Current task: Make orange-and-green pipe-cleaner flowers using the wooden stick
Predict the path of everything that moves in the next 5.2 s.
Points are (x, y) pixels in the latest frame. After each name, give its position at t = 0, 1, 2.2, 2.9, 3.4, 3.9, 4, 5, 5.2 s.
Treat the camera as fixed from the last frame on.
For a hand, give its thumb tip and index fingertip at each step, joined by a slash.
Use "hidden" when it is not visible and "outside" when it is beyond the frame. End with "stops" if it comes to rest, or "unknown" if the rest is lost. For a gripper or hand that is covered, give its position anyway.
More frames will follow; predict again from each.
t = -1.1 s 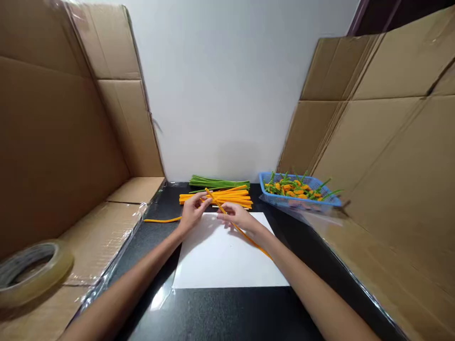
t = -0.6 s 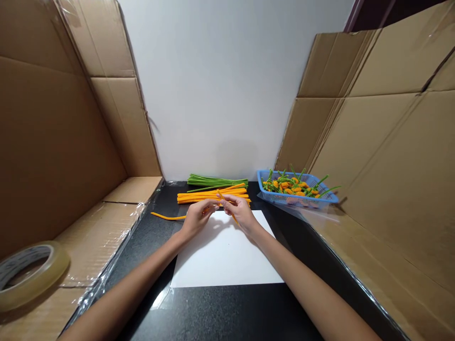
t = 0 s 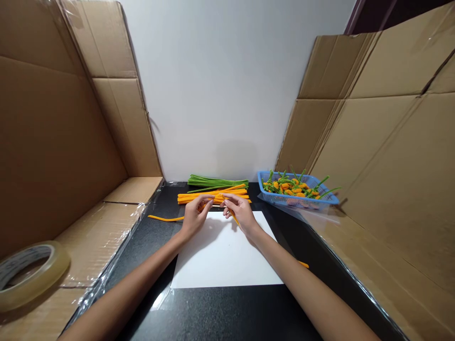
orange pipe cleaner: (255, 237) (250, 239) (253, 240) (252, 244) (254, 246) (248, 252) (249, 253) (249, 246) (249, 246)
left hand: (213, 202)/(214, 199) (215, 204)/(216, 203) (216, 204)/(218, 203) (216, 206)/(218, 207) (219, 206)/(217, 205) (219, 204)/(219, 204) (220, 205)/(220, 205) (217, 203)/(217, 202) (217, 202)/(216, 202)
right hand: (223, 200)/(220, 194) (221, 201)/(220, 199) (219, 202)/(219, 207) (219, 205)/(222, 211) (220, 204)/(221, 210) (221, 202)/(220, 203) (221, 201)/(220, 203) (218, 203)/(217, 200) (218, 206)/(214, 200)

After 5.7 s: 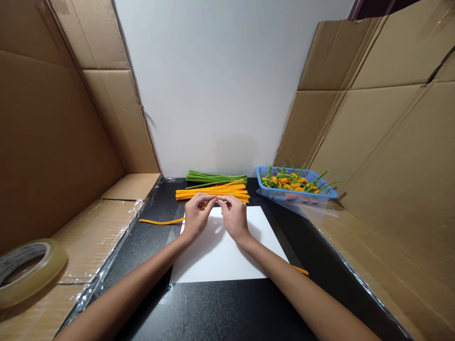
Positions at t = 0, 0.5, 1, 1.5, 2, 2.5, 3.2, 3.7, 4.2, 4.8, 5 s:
orange pipe cleaner: (178, 221) (175, 217) (180, 208) (180, 209) (179, 215) (178, 212) (177, 208) (177, 210) (177, 214) (175, 205) (173, 208)
orange pipe cleaner: (255, 242) (253, 245) (257, 240) (256, 238) (267, 232) (267, 234) (268, 231) (266, 220) (266, 221) (267, 232) (255, 238)
left hand: (216, 199)/(217, 199) (213, 202)/(219, 202) (216, 206)/(222, 210) (212, 207)/(216, 210) (216, 203)/(215, 205) (214, 205)/(214, 206) (215, 206)/(218, 209) (217, 204)/(216, 207) (214, 204)/(216, 204) (209, 208)/(217, 208) (210, 210)/(218, 211)
right hand: (218, 200)/(213, 200) (216, 204)/(217, 208) (221, 214)/(221, 214) (218, 214)/(219, 214) (216, 205)/(215, 207) (218, 205)/(215, 210) (220, 209)/(220, 211) (218, 204)/(217, 207) (218, 203)/(217, 204) (217, 210)/(219, 213) (219, 213)/(222, 216)

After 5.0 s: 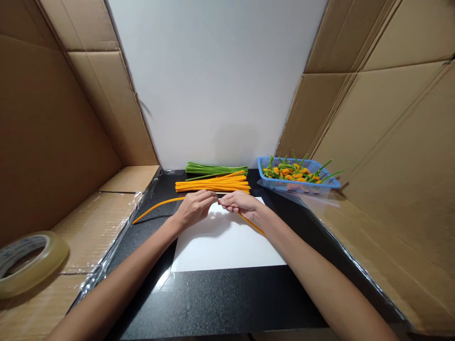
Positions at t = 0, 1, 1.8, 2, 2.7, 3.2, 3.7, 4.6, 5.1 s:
orange pipe cleaner: (173, 200) (168, 222) (169, 233) (169, 235) (172, 203) (171, 201) (171, 201) (175, 197) (177, 195)
orange pipe cleaner: (256, 228) (262, 206) (255, 210) (257, 212) (252, 239) (268, 221) (261, 200) (260, 208) (260, 207)
left hand: (211, 201)/(219, 203) (220, 195)/(218, 209) (220, 191)/(215, 205) (219, 191)/(214, 205) (209, 202)/(214, 207) (213, 198)/(214, 198) (206, 201)/(210, 203) (213, 203)/(213, 202) (214, 206)/(213, 205)
right hand: (220, 204)/(223, 207) (220, 200)/(218, 202) (219, 190)/(221, 202) (218, 190)/(221, 201) (219, 200)/(226, 202) (222, 191)/(223, 200) (222, 199)/(219, 203) (216, 208)/(221, 214) (215, 211)/(226, 216)

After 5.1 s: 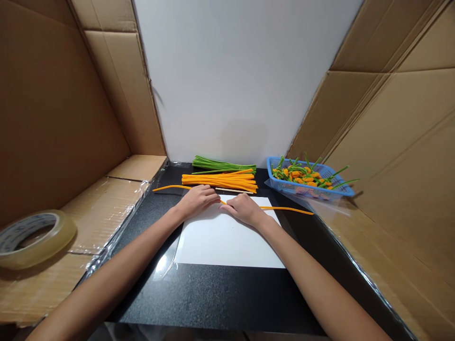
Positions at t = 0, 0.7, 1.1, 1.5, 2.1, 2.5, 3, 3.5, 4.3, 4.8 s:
orange pipe cleaner: (183, 188) (183, 187) (178, 187) (177, 191) (173, 173) (159, 188) (119, 222) (92, 230) (81, 238) (90, 219)
orange pipe cleaner: (267, 207) (268, 209) (268, 204) (266, 200) (248, 202) (219, 216) (216, 264) (184, 250) (178, 244) (180, 203)
thin wooden stick: (229, 190) (229, 190) (229, 190) (229, 190) (257, 173) (263, 206) (257, 222) (248, 228) (250, 250) (238, 254)
left hand: (220, 201)/(219, 201) (219, 201)/(218, 200) (209, 192)/(211, 194) (212, 194)/(215, 195) (189, 191)/(204, 190) (166, 198)/(177, 196) (266, 306)/(275, 297) (237, 222)/(237, 219) (238, 224)/(239, 224) (236, 232)/(230, 239)
right hand: (220, 207)/(230, 213) (219, 205)/(234, 214) (233, 198)/(234, 202) (240, 190)/(238, 194) (263, 182)/(257, 179) (264, 213)/(262, 209) (263, 225)/(253, 219) (250, 223)/(244, 222) (244, 231)/(251, 236) (226, 244)/(237, 242)

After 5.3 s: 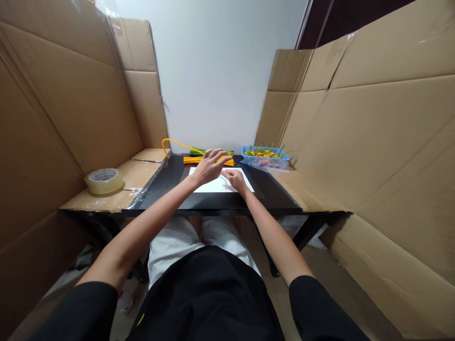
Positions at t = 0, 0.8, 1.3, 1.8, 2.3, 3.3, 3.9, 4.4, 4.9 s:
orange pipe cleaner: (168, 140) (186, 149) (183, 149) (182, 151) (189, 154) (187, 158) (184, 155) (177, 162) (171, 152)
orange pipe cleaner: (200, 152) (214, 156) (210, 161) (213, 155) (212, 161) (204, 169) (208, 164) (203, 163) (214, 153)
thin wooden stick: (220, 180) (220, 178) hidden hidden hidden (230, 170) (230, 169) (231, 171) (226, 167)
left hand: (221, 164)/(230, 162) (217, 178)/(217, 177) (217, 177)/(217, 179) (215, 179)/(217, 180) (216, 177)/(215, 178) (210, 174)/(212, 176) (215, 173)/(215, 173) (213, 172)/(214, 173) (211, 168)/(211, 169)

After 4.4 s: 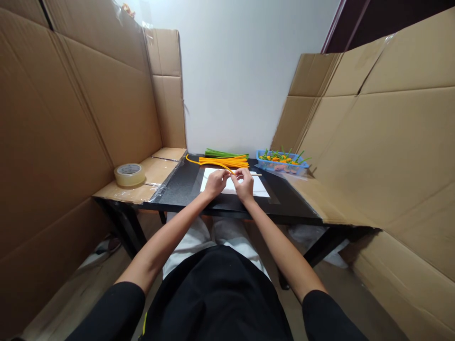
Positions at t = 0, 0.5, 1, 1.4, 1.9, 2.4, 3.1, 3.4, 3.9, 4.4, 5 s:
orange pipe cleaner: (195, 162) (190, 152) (199, 148) (205, 148) (197, 157) (218, 140) (329, 208) (280, 226) (303, 244) (286, 241) (299, 234)
orange pipe cleaner: (220, 165) (230, 156) (232, 152) (233, 153) (226, 164) (232, 153) (271, 178) (262, 186) (264, 189) (260, 190) (265, 187)
thin wooden stick: (247, 174) (241, 170) (236, 174) (236, 175) (243, 174) (247, 163) (241, 157) (246, 162) (247, 166) (244, 161) (244, 163)
left hand: (229, 174)/(229, 175) (226, 170)/(226, 171) (226, 172)/(227, 173) (227, 173)/(227, 175) (226, 173)/(226, 177) (228, 167)/(229, 172) (226, 163)/(227, 170) (230, 164)/(229, 170) (229, 165)/(230, 173) (231, 164)/(230, 178) (231, 170)/(231, 179)
right hand: (233, 174)/(235, 176) (232, 170)/(234, 173) (229, 172)/(234, 174) (228, 172)/(234, 174) (226, 174)/(229, 174) (233, 168)/(234, 169) (248, 163)/(242, 166) (236, 166)/(240, 170) (231, 171)/(237, 171) stops

